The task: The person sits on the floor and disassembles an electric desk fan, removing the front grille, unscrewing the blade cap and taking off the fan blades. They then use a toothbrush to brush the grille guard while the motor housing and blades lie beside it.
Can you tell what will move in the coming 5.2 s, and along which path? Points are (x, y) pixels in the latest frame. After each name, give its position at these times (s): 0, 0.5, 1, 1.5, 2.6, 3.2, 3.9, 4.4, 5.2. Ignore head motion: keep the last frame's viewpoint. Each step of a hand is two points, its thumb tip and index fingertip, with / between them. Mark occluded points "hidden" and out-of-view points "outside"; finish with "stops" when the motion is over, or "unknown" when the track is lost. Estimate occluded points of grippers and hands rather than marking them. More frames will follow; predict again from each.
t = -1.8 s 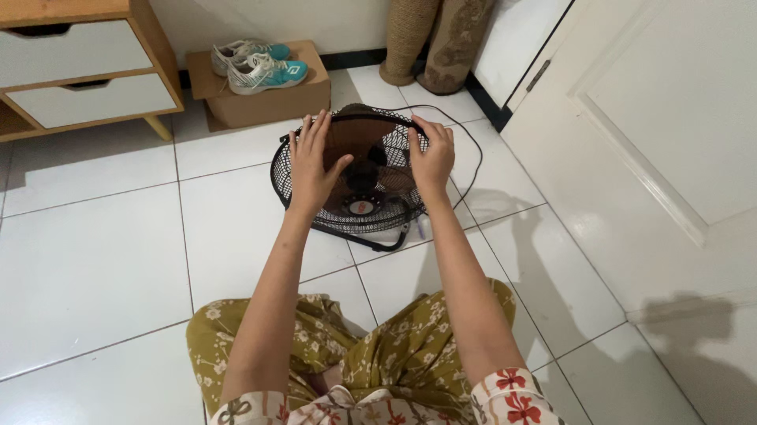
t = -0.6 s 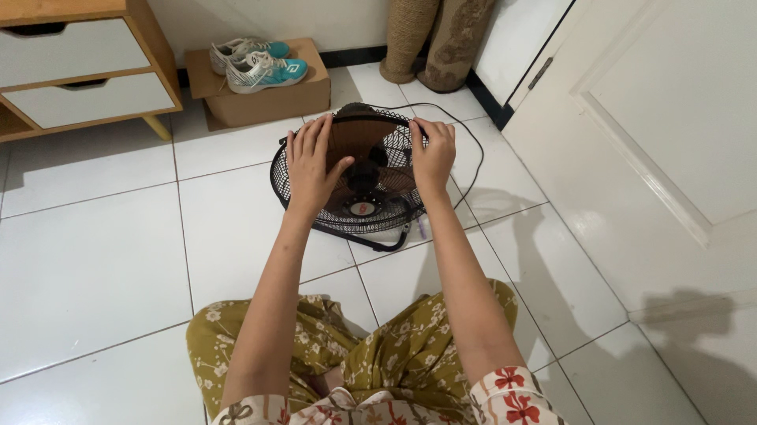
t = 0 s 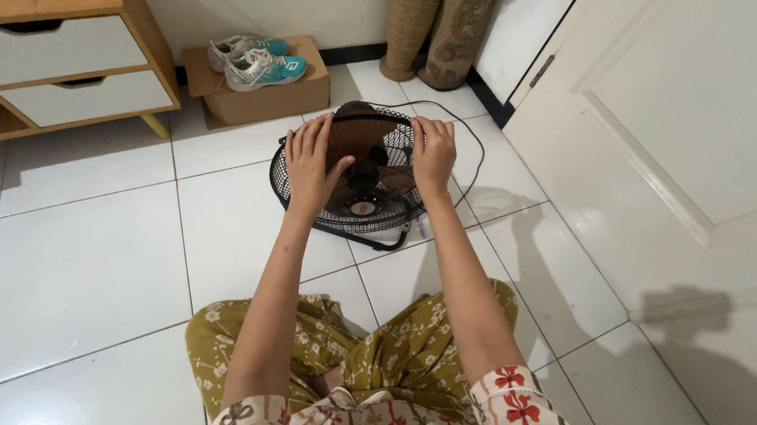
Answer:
left hand: (354, 158)/(327, 116) (355, 158)/(328, 116) (357, 156)/(328, 116) (336, 181)/(279, 146) (388, 170)/(348, 116) (358, 177)/(289, 132) (346, 172)/(299, 143) (354, 170)/(302, 148) (366, 172)/(307, 133)
right hand: (414, 121)/(415, 120) (415, 121)/(417, 118) (418, 120)/(419, 119) (425, 117)/(426, 115) (388, 117)/(395, 116) (415, 115)/(420, 114) (370, 119)/(379, 104) (369, 116)/(382, 114) (404, 112)/(412, 111)

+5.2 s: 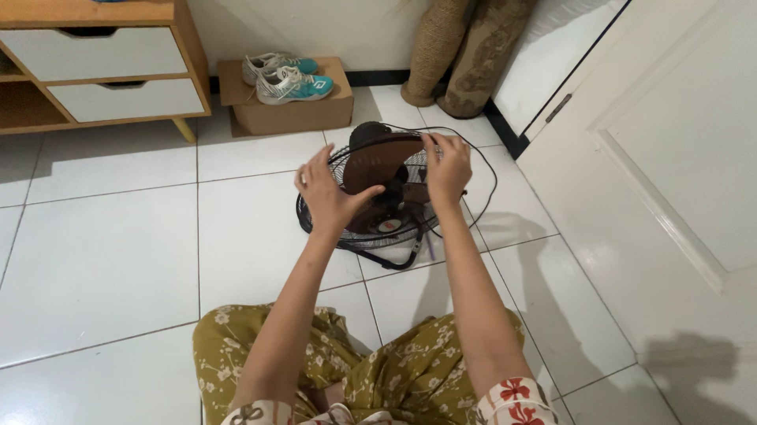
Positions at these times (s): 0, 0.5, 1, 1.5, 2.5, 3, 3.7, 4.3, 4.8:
left hand: (382, 190)/(329, 149) (362, 193)/(319, 160) (373, 191)/(330, 155) (317, 185)/(277, 178) (297, 187)/(280, 182) (363, 173)/(320, 146) (402, 193)/(375, 147) (313, 171)/(259, 159) (301, 175)/(305, 167)
right hand: (423, 136)/(431, 136) (463, 152)/(464, 154) (383, 139)/(388, 134) (456, 150)/(458, 146) (468, 163)/(466, 161) (438, 209)/(428, 199) (411, 220)/(393, 208) (462, 219)/(456, 221) (476, 175)/(468, 173)

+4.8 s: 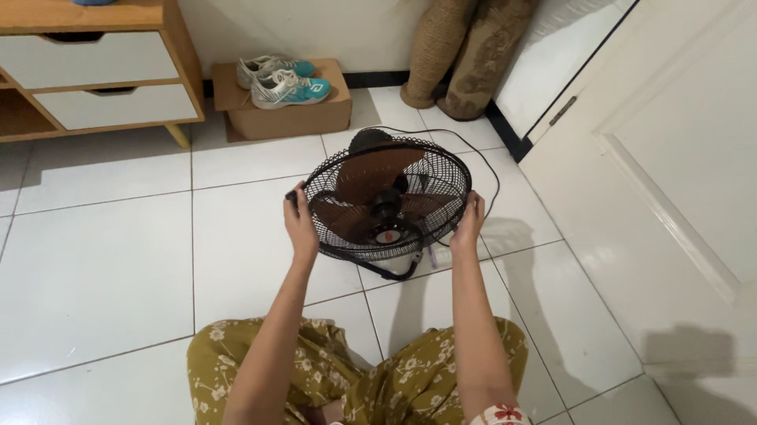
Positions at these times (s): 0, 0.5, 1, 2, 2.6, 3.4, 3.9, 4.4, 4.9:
black wire front grille: (386, 208) (385, 217) (380, 231) (364, 291) (250, 284) (245, 248) stops
left hand: (298, 182)/(302, 174) (304, 194)/(292, 172) (296, 198)/(284, 173) (278, 271)/(274, 272) (155, 296)/(139, 267) (218, 266)/(167, 265) (377, 183)/(360, 145) (358, 173)/(348, 136) (358, 172)/(349, 134)
right hand: (478, 181)/(469, 178) (482, 203)/(485, 187) (474, 210)/(471, 196) (459, 274)/(464, 254) (325, 263)/(324, 248) (292, 271)/(302, 250) (378, 207)/(380, 217) stops

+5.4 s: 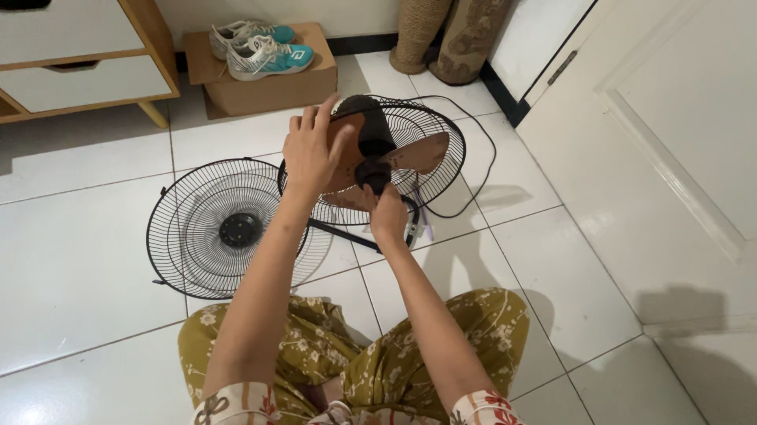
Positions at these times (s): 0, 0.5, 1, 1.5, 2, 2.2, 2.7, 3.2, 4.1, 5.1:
left hand: (350, 129)/(335, 97) (378, 161)/(381, 141) (382, 158)/(380, 157) (380, 158)/(378, 158) (385, 159)/(381, 160) (381, 159)/(376, 160) (376, 157)/(371, 159) (373, 158)/(369, 161) (376, 159)/(372, 163) (376, 169)/(349, 143)
right hand: (363, 181)/(379, 189) (362, 189)/(379, 188) (362, 184)/(378, 191) (365, 188)/(382, 190) (368, 184)/(379, 188) (376, 178)/(363, 192) (367, 177)/(374, 192) (368, 184)/(389, 181) (382, 170)/(370, 171) (368, 188)/(389, 171)

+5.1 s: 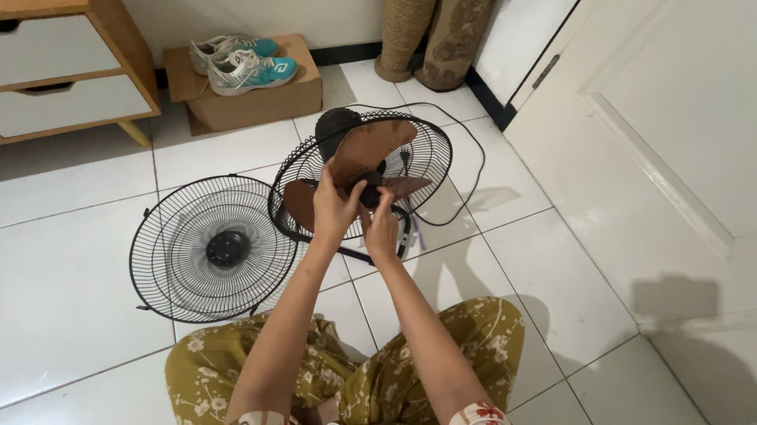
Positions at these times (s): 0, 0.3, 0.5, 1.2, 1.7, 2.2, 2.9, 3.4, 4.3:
left hand: (365, 180)/(336, 154) (370, 190)/(349, 162) (370, 189)/(356, 173) (372, 185)/(363, 171) (375, 183)/(363, 175) (370, 178)/(360, 172) (370, 177)/(361, 172) (368, 177)/(356, 173) (371, 176)/(361, 170)
right hand: (358, 199)/(379, 181) (355, 197)/(380, 184) (356, 197)/(380, 185) (367, 179)/(386, 182) (367, 192)/(382, 189) (376, 180)/(382, 189) (375, 187)/(384, 190) (370, 193)/(381, 193) (385, 182)/(387, 193)

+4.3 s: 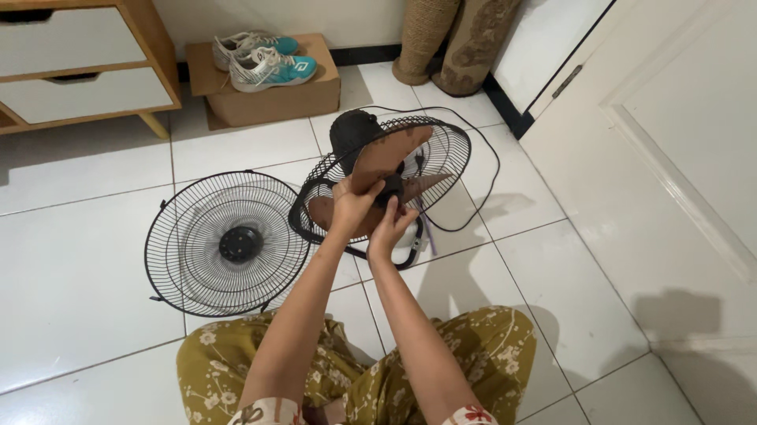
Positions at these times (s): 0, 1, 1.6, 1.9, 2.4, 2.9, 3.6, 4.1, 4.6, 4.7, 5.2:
black blade cap: (392, 198) (386, 197) (384, 197) (385, 196) (385, 199) (382, 198) (382, 198) (378, 200) stops
right hand: (400, 185)/(401, 196) (380, 210)/(377, 201) (390, 199)/(399, 196) (376, 209)/(377, 195) (373, 210)/(385, 189) (380, 194)/(392, 201) (375, 197)/(390, 204) (368, 211)/(381, 196) (378, 190)/(379, 202) (382, 192)/(385, 197) (366, 205)/(378, 193)

